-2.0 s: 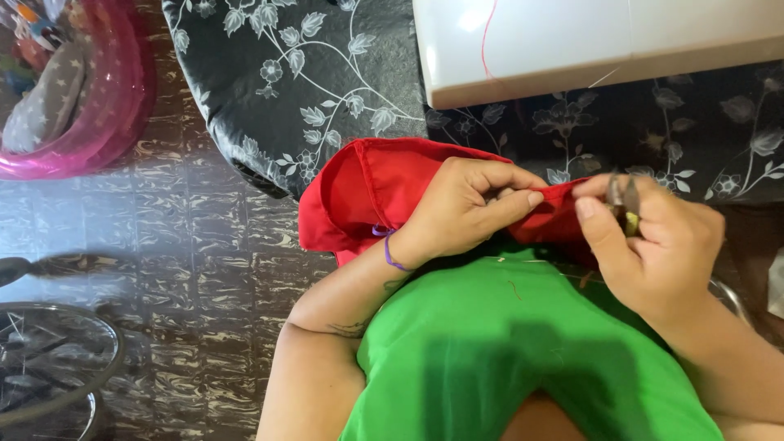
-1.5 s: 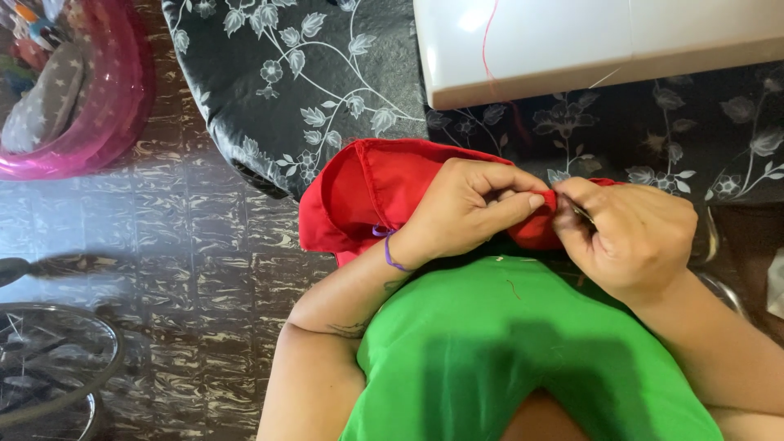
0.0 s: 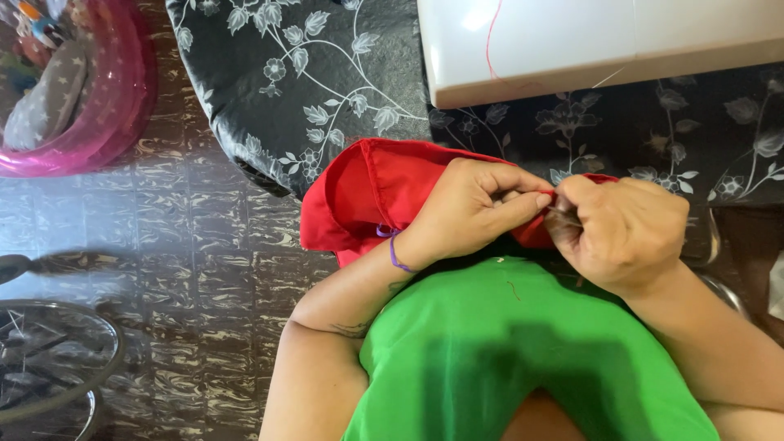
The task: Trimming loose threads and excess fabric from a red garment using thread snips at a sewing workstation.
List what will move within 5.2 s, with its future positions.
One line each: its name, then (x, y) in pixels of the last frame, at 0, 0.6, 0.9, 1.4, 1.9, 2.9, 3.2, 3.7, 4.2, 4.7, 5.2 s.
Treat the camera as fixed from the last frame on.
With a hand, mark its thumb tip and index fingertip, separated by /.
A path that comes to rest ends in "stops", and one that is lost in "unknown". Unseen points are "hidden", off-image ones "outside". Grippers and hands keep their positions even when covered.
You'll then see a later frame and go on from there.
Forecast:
yellow-handled thread snips: (566, 216) (614, 194) (627, 189) (571, 222) (567, 213) (643, 203) (586, 212) (624, 202) (683, 192) (629, 207) (615, 230)
left hand: (544, 198)/(553, 195) (545, 205)/(556, 202) (539, 207)/(547, 205) (534, 198)/(542, 200) (532, 198)/(542, 197) (533, 196)/(540, 196) (537, 198)/(544, 199) (537, 199)/(543, 200) (535, 198)/(539, 200) (574, 217)/(594, 164) (557, 200)/(563, 201)
right hand: (558, 196)/(569, 192) (580, 190)/(579, 205) (592, 187)/(593, 215) (563, 229)/(571, 258) (561, 219)/(572, 250) (604, 198)/(597, 202) (563, 195)/(560, 188) (589, 208)/(580, 213) (618, 198)/(637, 146) (590, 227)/(599, 245) (600, 239)/(581, 244)

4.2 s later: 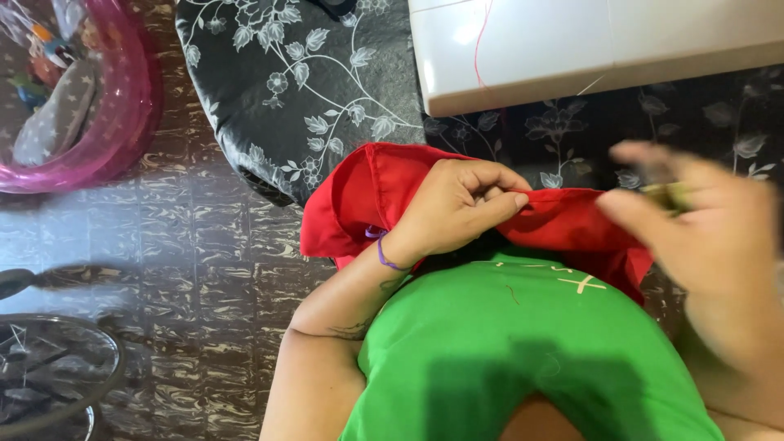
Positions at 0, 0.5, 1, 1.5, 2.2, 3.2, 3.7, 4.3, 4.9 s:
yellow-handled thread snips: (664, 190) (613, 205) (600, 228) (577, 222) (579, 218) (574, 218) (705, 201) (650, 226) (752, 228)
left hand: (523, 198)/(528, 200) (559, 214)/(575, 164) (543, 199)/(551, 200) (541, 201)/(553, 198) (540, 198)/(550, 196) (532, 191)/(545, 192) stops
right hand: (603, 197)/(619, 148) (577, 225)/(587, 242) (586, 236)/(569, 241) (567, 232)/(544, 228) (570, 225)/(555, 235) (565, 228)/(548, 231) (720, 167)/(702, 171) (600, 195)/(590, 198) (688, 241)/(676, 250)

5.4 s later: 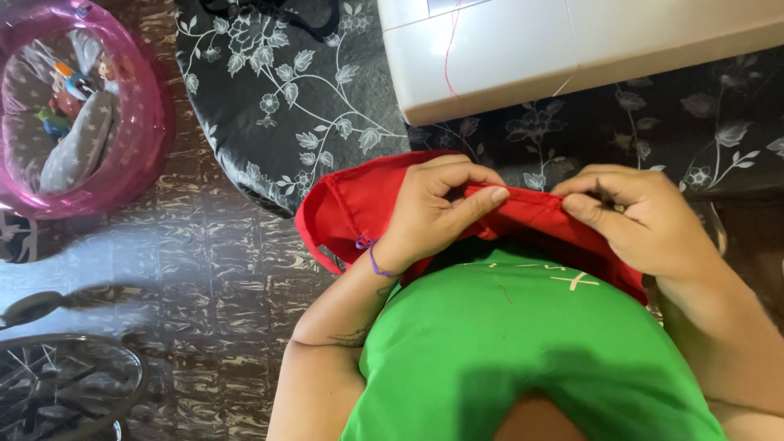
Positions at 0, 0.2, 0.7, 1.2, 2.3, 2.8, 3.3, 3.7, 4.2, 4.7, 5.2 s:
red garment: (377, 196) (371, 197) (378, 203) (402, 200) (396, 200) stops
yellow-handled thread snips: (608, 200) (621, 205) (642, 214) (656, 165) (559, 212) (559, 212) (560, 208) (711, 210) (561, 210) (564, 213) (615, 192)
left hand: (505, 193)/(501, 190) (497, 192)/(495, 195) (491, 197)/(515, 170) (532, 189)/(537, 185) (524, 190)/(536, 185) (522, 190)/(536, 185) (523, 190)/(536, 187) (521, 192)/(528, 187) (520, 192)/(532, 187) (521, 197)/(533, 184) (523, 201)/(534, 188)
right hand: (569, 199)/(551, 198) (573, 198)/(567, 200) (578, 196)/(581, 197) (623, 167)/(620, 136) (547, 222)/(531, 226) (550, 222)/(530, 227) (549, 214)/(531, 222) (745, 159)/(704, 163) (546, 217)/(532, 231) (550, 187)/(538, 185) (607, 166)/(597, 165)

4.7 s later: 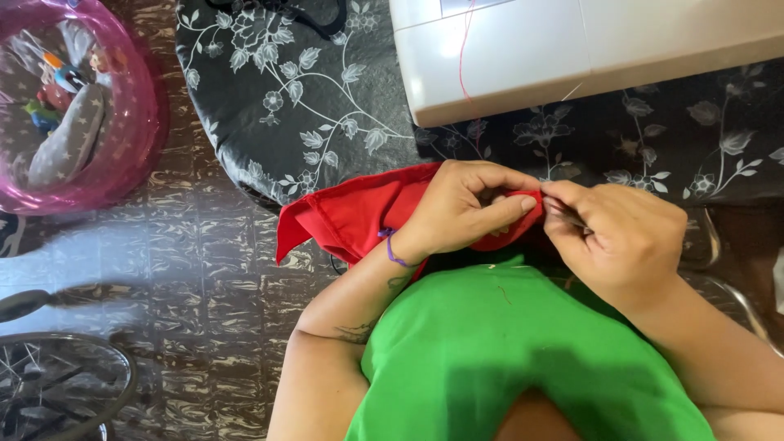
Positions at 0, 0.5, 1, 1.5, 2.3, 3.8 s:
yellow-handled thread snips: (573, 218) (623, 198) (613, 194) (570, 263) (557, 259) (539, 242)
left hand: (531, 202)/(542, 189) (532, 206)/(543, 192) (535, 204)/(541, 197) (527, 202)/(522, 205) stops
right hand: (560, 192)/(548, 189) (616, 172)/(605, 171) (567, 203)/(571, 166) (549, 231)/(551, 223) (544, 229)/(544, 215) (543, 221)/(546, 203)

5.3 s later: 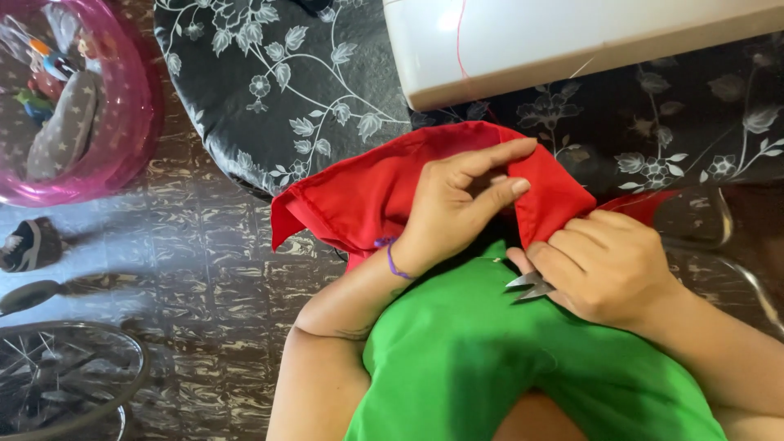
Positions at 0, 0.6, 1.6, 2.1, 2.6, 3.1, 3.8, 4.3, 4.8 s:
yellow-handled thread snips: (537, 285) (541, 272) (584, 212) (583, 213) (583, 213) (562, 209) (572, 196) (553, 210) (553, 210)
left hand: (524, 185)/(529, 147) (525, 165)/(526, 151) (531, 214)/(544, 164) (531, 212)/(543, 166) (528, 212)/(544, 169) (530, 214)/(547, 166) stops
right hand: (509, 250)/(545, 260) (529, 232)/(565, 262) (568, 218)/(561, 203) (566, 217)/(561, 206) (565, 217)/(559, 207) (573, 197)/(559, 211) (583, 188)/(578, 232) (568, 202)/(592, 245) (566, 204)/(590, 243)

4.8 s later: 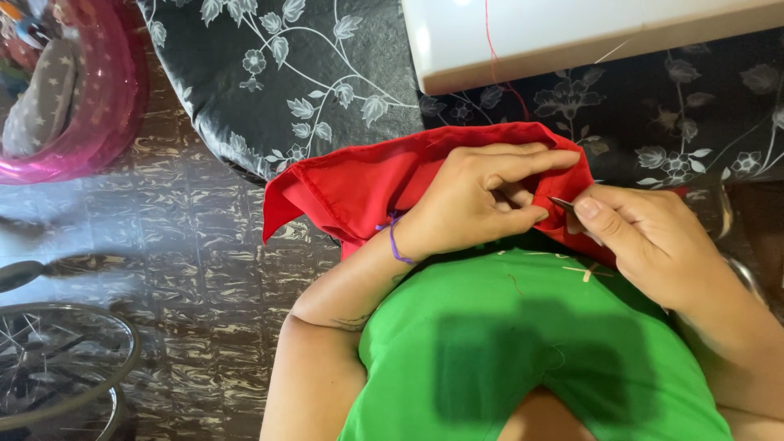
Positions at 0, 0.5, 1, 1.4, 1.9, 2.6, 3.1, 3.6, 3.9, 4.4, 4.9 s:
yellow-handled thread snips: (567, 206) (572, 203) (569, 208) (566, 209) (564, 210) (673, 208) (578, 196) (577, 190) (576, 190) (611, 191) (579, 187)
right hand: (583, 201)/(604, 241) (589, 196)/(608, 244) (585, 204)/(616, 246) (582, 207)/(601, 246) (577, 208)/(587, 240) (695, 186)/(645, 206) (599, 190)/(619, 238) (599, 184)/(623, 231) (595, 186)/(618, 229) (627, 171)/(597, 222) (600, 181)/(632, 227)

